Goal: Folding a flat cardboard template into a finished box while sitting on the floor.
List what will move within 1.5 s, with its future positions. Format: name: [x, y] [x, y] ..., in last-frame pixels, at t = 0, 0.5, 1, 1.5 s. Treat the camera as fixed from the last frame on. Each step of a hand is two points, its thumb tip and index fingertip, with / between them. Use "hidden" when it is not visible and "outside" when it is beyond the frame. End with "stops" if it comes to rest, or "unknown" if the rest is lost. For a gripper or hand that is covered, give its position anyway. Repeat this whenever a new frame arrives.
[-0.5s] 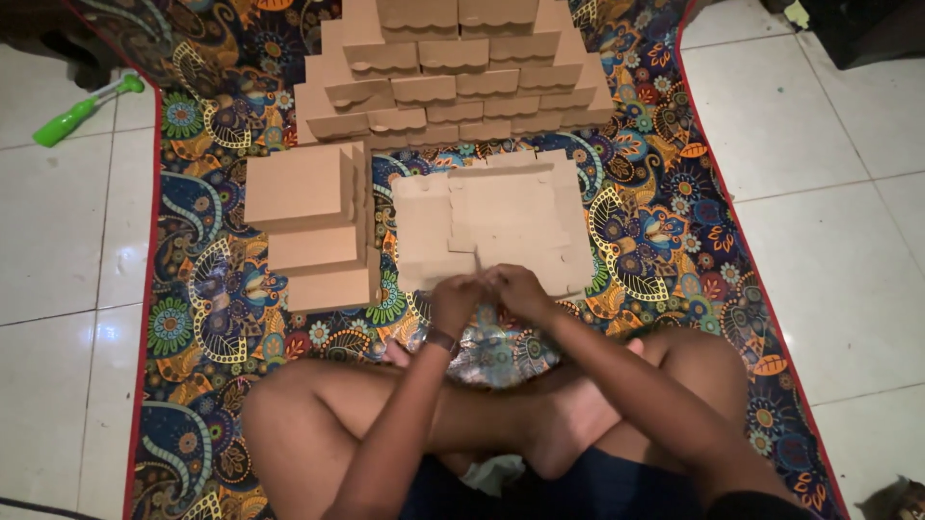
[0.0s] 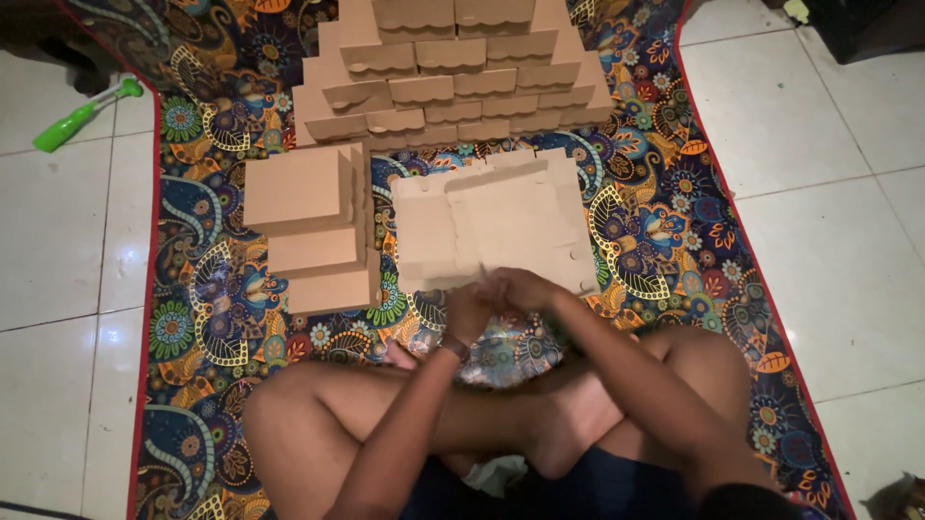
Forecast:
flat brown cardboard box template: [502, 228] [501, 231] [488, 228] [471, 222]
left hand: [499, 296]/[491, 303] [486, 293]/[481, 277] [473, 283]/[460, 257] [496, 274]/[496, 266]
right hand: [497, 299]/[490, 301] [514, 274]/[512, 263] [541, 270]/[548, 258] [515, 271]/[519, 257]

